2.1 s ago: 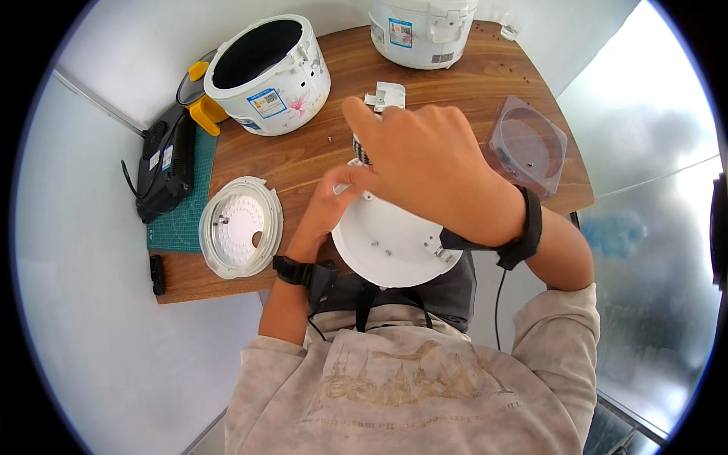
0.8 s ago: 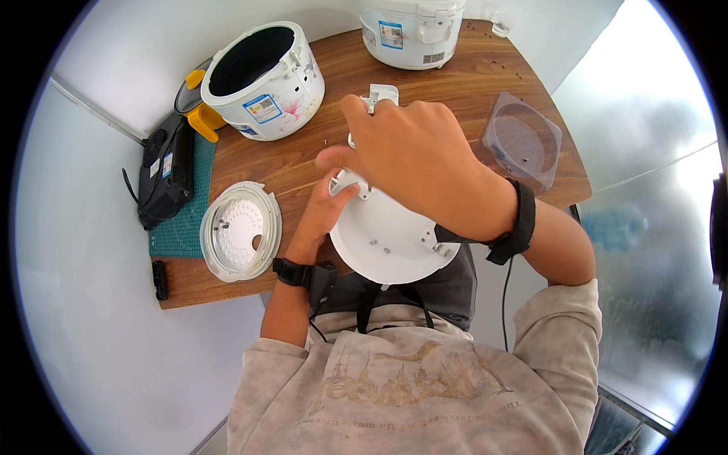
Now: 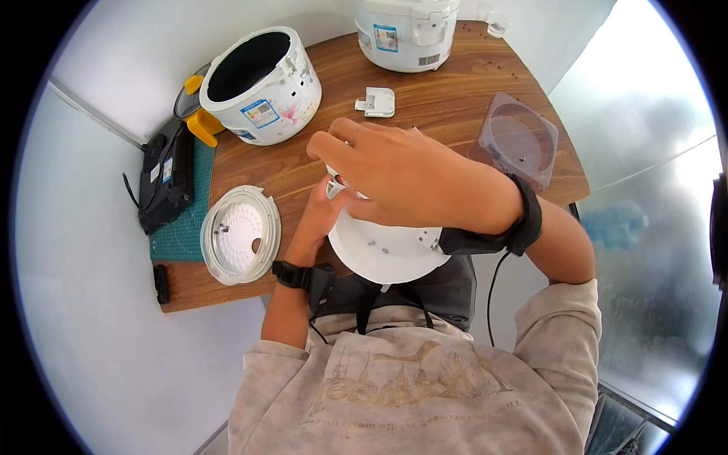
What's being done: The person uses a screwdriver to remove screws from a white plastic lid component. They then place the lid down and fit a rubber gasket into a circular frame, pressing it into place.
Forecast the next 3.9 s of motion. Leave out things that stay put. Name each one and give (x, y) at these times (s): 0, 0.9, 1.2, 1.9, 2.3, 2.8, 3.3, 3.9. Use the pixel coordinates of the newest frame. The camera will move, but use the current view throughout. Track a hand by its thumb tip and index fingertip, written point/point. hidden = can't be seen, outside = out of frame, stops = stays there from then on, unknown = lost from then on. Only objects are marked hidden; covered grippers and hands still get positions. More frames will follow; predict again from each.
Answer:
white plastic cooker lid: (391, 230) (392, 221) (394, 220) stops
red and white screwdriver: hidden (359, 148) (366, 167) (432, 164) (443, 164) (454, 167) (478, 182) (485, 207)
small white ring seal: hidden hidden hidden (417, 190) (417, 188) (412, 184) (408, 184) (404, 183)
left hand: (354, 187)/(353, 175) (355, 187)/(355, 178) (354, 187)/(354, 179) (344, 184)/(338, 169) (339, 193)/(333, 175) (362, 220)/(359, 207) (320, 195)/(314, 179) (341, 197)/(341, 180)
right hand: (344, 196)/(338, 150) (365, 185)/(354, 139) (370, 184)/(359, 154) (450, 170)/(449, 142) (473, 164)/(472, 139) (482, 172)/(483, 146) (504, 185)/(510, 158) (496, 207)/(509, 180)

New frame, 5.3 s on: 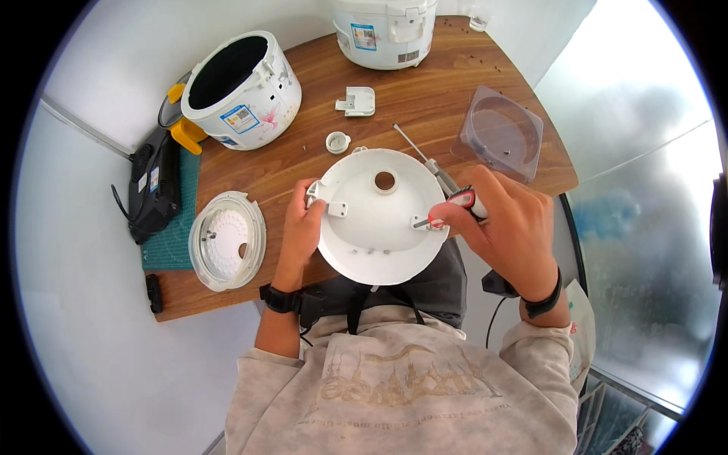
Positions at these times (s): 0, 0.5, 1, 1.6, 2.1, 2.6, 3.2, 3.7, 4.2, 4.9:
red and white screwdriver: (453, 207) (439, 213) (441, 215) (428, 217) (436, 211) (447, 195) (443, 195) (441, 198) (443, 193) (446, 200)
right hand: (438, 215)/(464, 195) (430, 222)/(441, 198) (435, 227)/(452, 190) (429, 237)/(429, 196) (449, 215)/(442, 181) (459, 199)/(470, 165) (447, 201)/(461, 158) (454, 201)/(450, 161) (449, 198)/(444, 153) (434, 204)/(447, 150)

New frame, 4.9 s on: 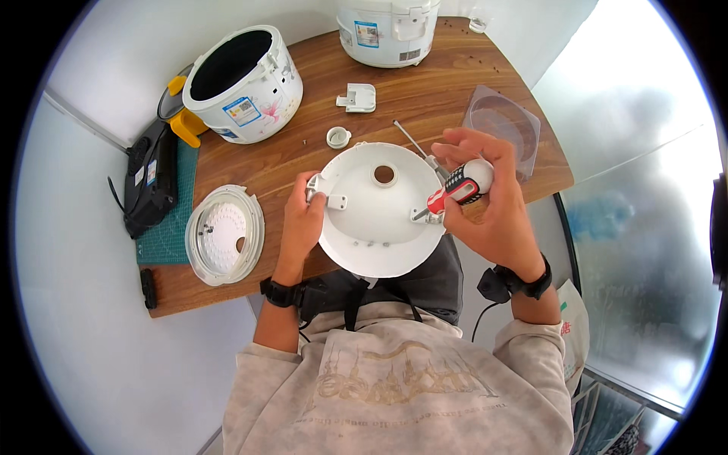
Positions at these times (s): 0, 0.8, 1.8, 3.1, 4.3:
white plastic cooker lid: (381, 209) (380, 209) (358, 199) stops
red and white screwdriver: (449, 193) (454, 186) (440, 172) (506, 190) (477, 184)
small white ring seal: (384, 175) (382, 174) (352, 165) stops
left hand: (318, 194)/(320, 175) (319, 195)/(320, 178) (297, 190)/(284, 172) (281, 213)/(271, 200) (305, 223)/(309, 212)
right hand: (437, 197)/(451, 144) (463, 185)/(467, 143) (471, 163)/(477, 130) (537, 193)/(541, 193) (486, 202)/(504, 198)

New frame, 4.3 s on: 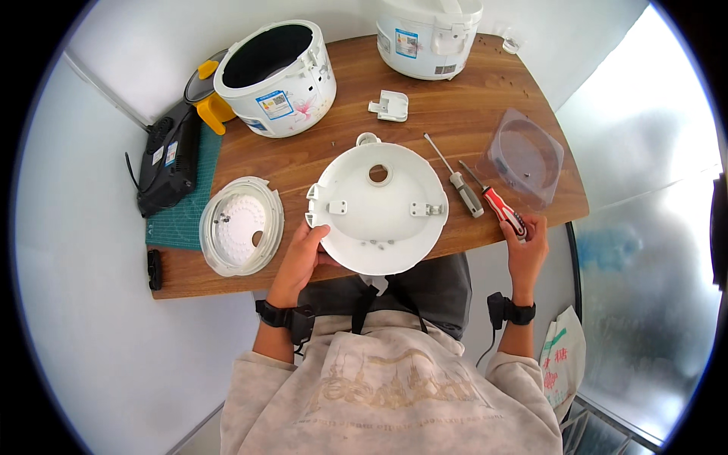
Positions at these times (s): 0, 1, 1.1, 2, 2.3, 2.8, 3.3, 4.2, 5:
right hand: (504, 223)/(522, 221) (382, 257)/(371, 252) (385, 256)/(379, 252) (391, 251)/(383, 244) (393, 249)/(384, 242) (382, 252)/(379, 249) (382, 248)/(382, 242) (383, 250)/(381, 247) (390, 240)/(390, 234)

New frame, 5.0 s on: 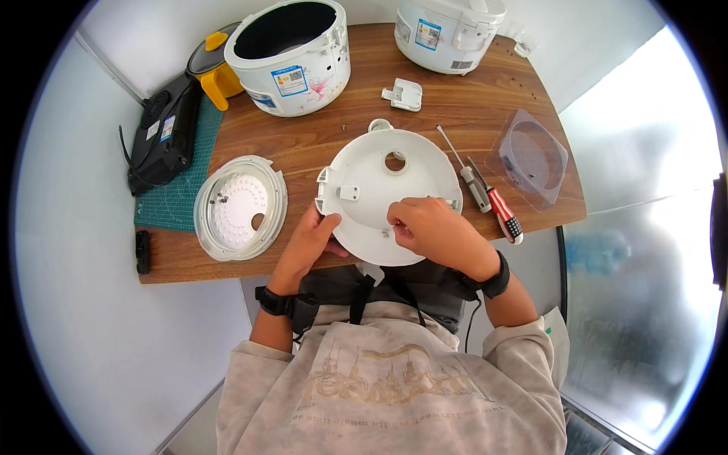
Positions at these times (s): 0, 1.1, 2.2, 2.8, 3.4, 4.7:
white plastic cooker lid: (390, 197) (389, 197) (389, 198) (379, 202) (370, 206) (368, 209)
small white ring seal: (395, 162) (394, 163) (393, 164) (384, 165) (376, 171) (367, 175)
left hand: (338, 214)/(339, 197) (338, 213)/(340, 198) (336, 211)/(336, 194) (323, 215)/(320, 193) (314, 225)/(313, 202) (312, 226)/(307, 201)
right hand: (400, 230)/(400, 224) (433, 197)/(436, 191) (449, 212)/(455, 186) (443, 217)/(446, 188) (433, 222)/(438, 194) (386, 175)/(387, 171)

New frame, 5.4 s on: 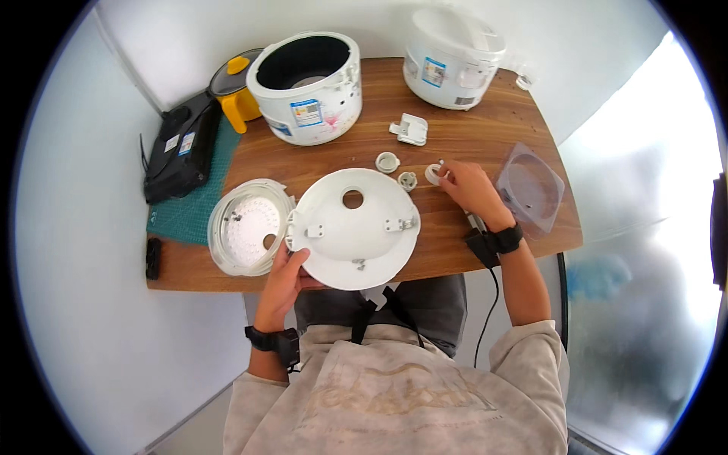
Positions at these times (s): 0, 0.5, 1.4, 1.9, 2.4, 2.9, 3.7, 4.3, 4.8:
white plastic cooker lid: (355, 229) (356, 196) (384, 161) (396, 150) stops
round dimpled inner lid plate: (250, 227) (250, 227) (250, 227) (250, 227) (250, 227) (266, 226) (367, 244) stops
translucent rubber gasket: (248, 230) (248, 230) (248, 230) (248, 230) (248, 230) (262, 229) (364, 246) (361, 256) (205, 233)
left hand: (306, 250)/(302, 229) (316, 223)/(313, 208) (342, 180)/(346, 174) (349, 168)/(360, 172) (202, 229)/(202, 225) (232, 231)/(226, 220) (321, 224)/(319, 215) (315, 234)/(317, 221) (162, 230)/(160, 221)
right hand: (442, 179)/(443, 175) (472, 219)/(472, 211) (473, 245)/(473, 239) (468, 248)/(469, 245) (437, 256)/(436, 253) (413, 264)/(410, 259) (426, 266)/(426, 258) stops

